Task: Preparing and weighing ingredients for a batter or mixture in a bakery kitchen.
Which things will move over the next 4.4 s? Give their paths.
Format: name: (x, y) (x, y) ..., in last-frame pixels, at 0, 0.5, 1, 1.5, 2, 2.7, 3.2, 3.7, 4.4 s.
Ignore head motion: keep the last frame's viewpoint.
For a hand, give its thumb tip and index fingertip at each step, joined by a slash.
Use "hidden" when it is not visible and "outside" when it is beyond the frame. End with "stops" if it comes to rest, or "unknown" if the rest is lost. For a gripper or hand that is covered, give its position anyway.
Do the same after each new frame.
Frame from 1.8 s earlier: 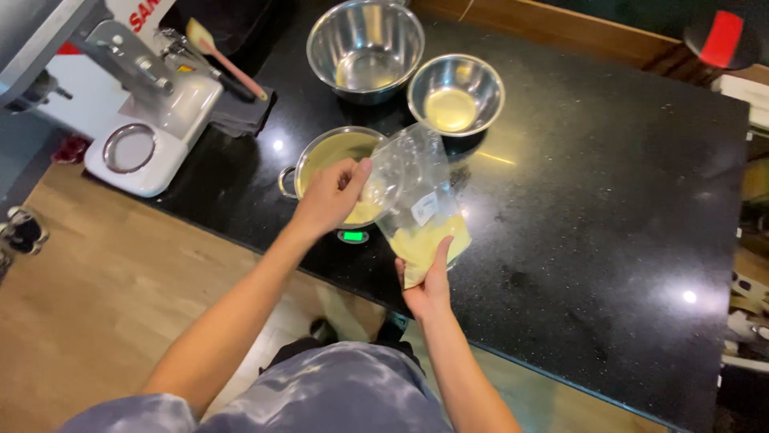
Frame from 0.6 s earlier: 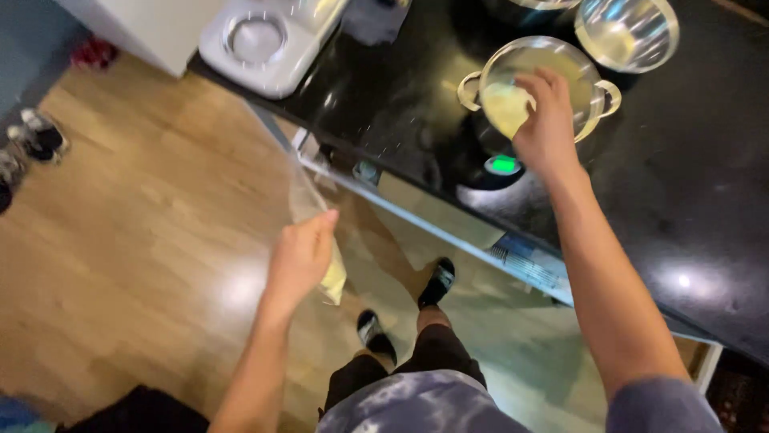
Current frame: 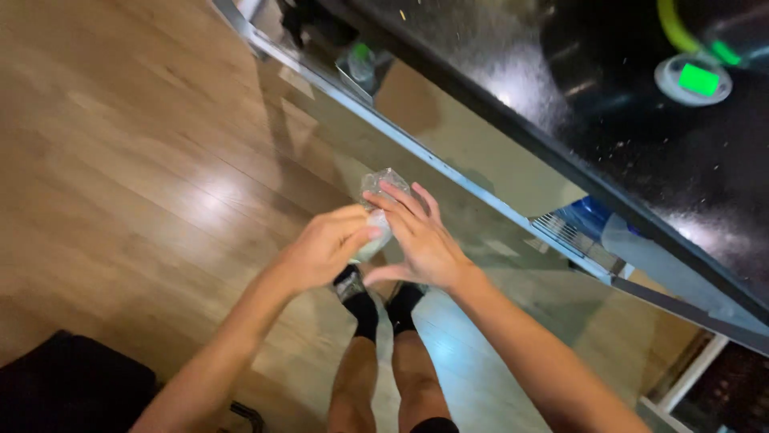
clear plastic bag of yellow powder: (380, 216) (423, 231) (550, 182) hidden hidden hidden hidden hidden hidden
left hand: (373, 232)/(378, 224) (433, 166)/(413, 168) (403, 183)/(386, 169) (424, 221)/(409, 205) (579, 242)/(556, 208) unknown
right hand: (370, 283)/(367, 215) (443, 212)/(438, 207) (617, 193)/(606, 182) (581, 151)/(570, 151) (497, 242)/(513, 254) outside outside unknown

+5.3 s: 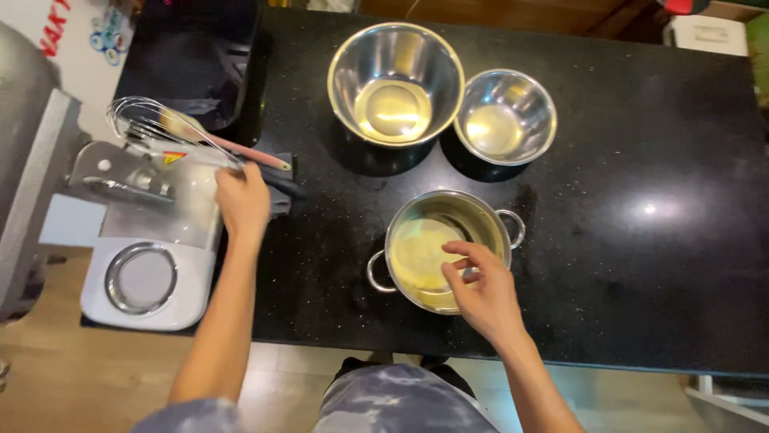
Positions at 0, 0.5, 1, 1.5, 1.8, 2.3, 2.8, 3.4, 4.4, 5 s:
two-handled steel pot: (447, 251) (447, 251) (443, 249) (555, 278) (594, 295) (636, 294) (679, 299) (755, 321) outside outside
wire whisk with black handle: (198, 142) (465, 249) (495, 278) (635, 331) (642, 341) (684, 335) (737, 329) outside outside outside
left hand: (251, 163)/(242, 172) (416, 280)/(411, 258) (398, 285)/(406, 271) (517, 333)/(524, 310) (553, 329)/(558, 316) (598, 304)/(605, 312) (648, 303)/(654, 296) (740, 362)/(738, 339) outside outside
right hand: (443, 266)/(445, 246) (550, 274)/(535, 271) (533, 279)/(531, 280) (674, 340)/(662, 327) (710, 400)/(697, 376) (699, 412)/(684, 388) (734, 353)/(741, 336) outside outside outside

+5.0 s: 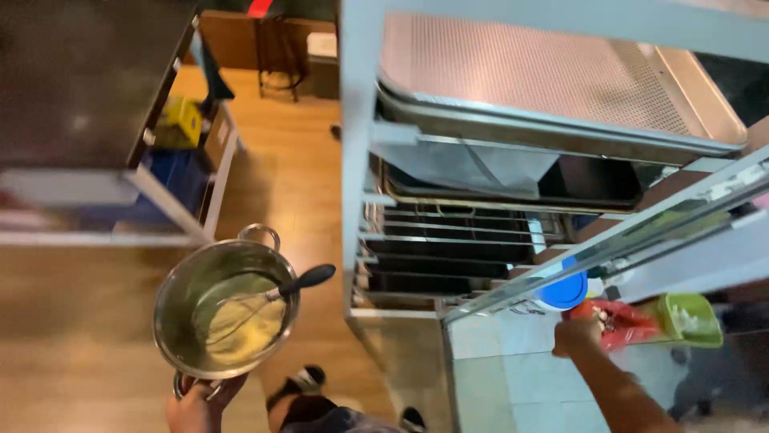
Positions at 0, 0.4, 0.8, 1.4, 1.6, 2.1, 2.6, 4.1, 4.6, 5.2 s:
two-handled steel pot: (227, 309) (307, 399) (354, 405) (437, 378) (489, 360) (635, 343) outside outside outside outside
wire whisk with black handle: (269, 296) (339, 372) (392, 378) (471, 372) (517, 369) (643, 374) (764, 354) outside outside outside
left hand: (216, 385)/(214, 350) outside outside outside/(400, 417) (440, 411)/(442, 386) (553, 354)/(557, 339) (706, 321)/(702, 314) outside outside outside
right hand: (557, 344)/(562, 330) (566, 380)/(586, 357) (574, 403)/(600, 364) (532, 404)/(550, 396) (540, 352)/(534, 362) (716, 328)/(672, 346) outside outside outside outside

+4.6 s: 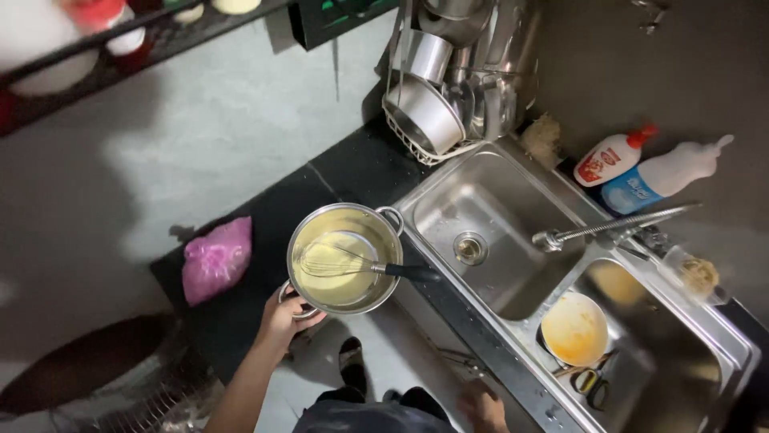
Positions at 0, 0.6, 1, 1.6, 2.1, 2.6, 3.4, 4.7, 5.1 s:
wire whisk with black handle: (370, 266) (337, 276) stops
translucent plastic measuring jug: hidden hidden hidden hidden hidden outside (521, 236) (596, 309) (603, 313)
left hand: (303, 301)/(310, 281) (285, 243)/(266, 223) outside unknown
right hand: (474, 385)/(473, 374) (459, 243)/(453, 236) (699, 172)/(704, 145) outside (768, 207)/(763, 209) (664, 270)/(662, 267) (612, 249)/(615, 251) (644, 313)/(646, 306) (603, 292)/(638, 266)

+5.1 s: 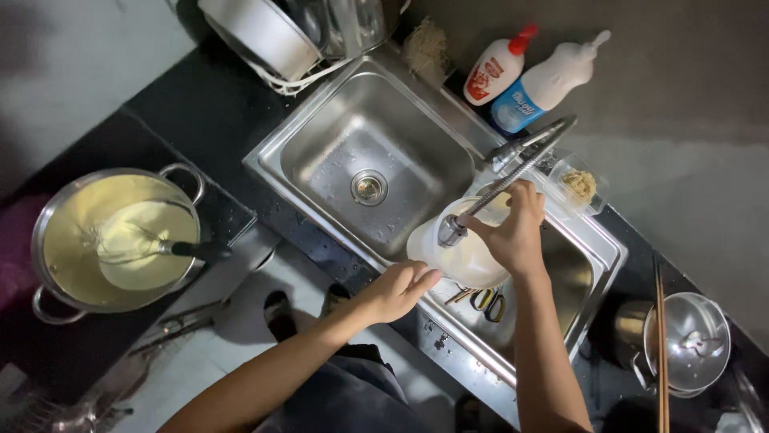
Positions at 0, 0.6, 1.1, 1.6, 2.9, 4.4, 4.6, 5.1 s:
translucent plastic measuring jug: (463, 245) (465, 241) (466, 247) (471, 247) (472, 246) (461, 236) (458, 232) (459, 230)
left hand: (436, 274)/(423, 286) (453, 282)/(437, 282) (449, 302)/(447, 288) (434, 280)/(418, 228) (443, 273)/(425, 213) (438, 270)/(432, 226) (437, 267)/(430, 225) (437, 267)/(431, 232)
right hand: (463, 223)/(496, 190) (501, 229)/(526, 194) (528, 241)/(517, 224) (550, 225)/(525, 213) (491, 156)/(493, 159) (498, 159)/(496, 172) stops

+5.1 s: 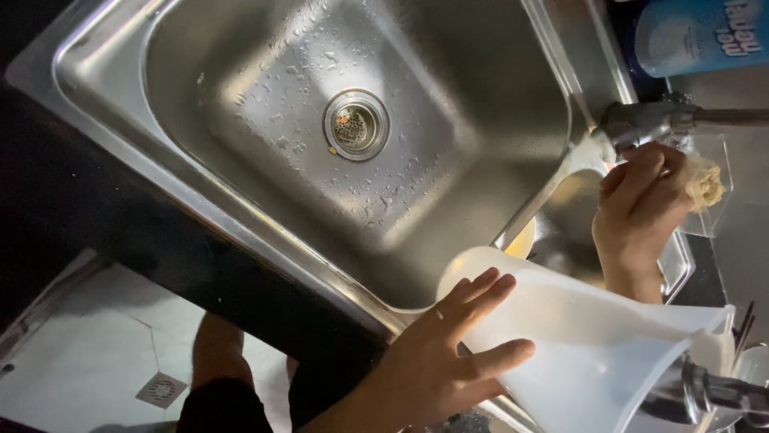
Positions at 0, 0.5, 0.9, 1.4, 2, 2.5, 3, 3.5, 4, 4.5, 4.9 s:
translucent plastic measuring jug: (586, 349) (596, 375) (612, 392) (615, 397) (611, 394) (611, 389) (606, 387) (607, 385) stops
left hand: (509, 392)/(526, 349) (511, 399)/(531, 350) (517, 408)/(536, 345) (525, 428)/(541, 344) (518, 416)/(539, 337) (518, 414)/(538, 333) (516, 412)/(538, 329) (514, 408)/(535, 325) (514, 405)/(533, 320) (514, 407)/(538, 333) (515, 403)/(536, 335)
right hand: (652, 150)/(623, 172) (647, 158)/(625, 169) (647, 158)/(635, 156) (648, 166)/(635, 164) (646, 161)/(638, 156) (620, 159)/(626, 145) (625, 155)/(626, 144) (618, 166)/(623, 154) (643, 159)/(637, 157) (639, 151)/(629, 154) (640, 149)/(625, 153)

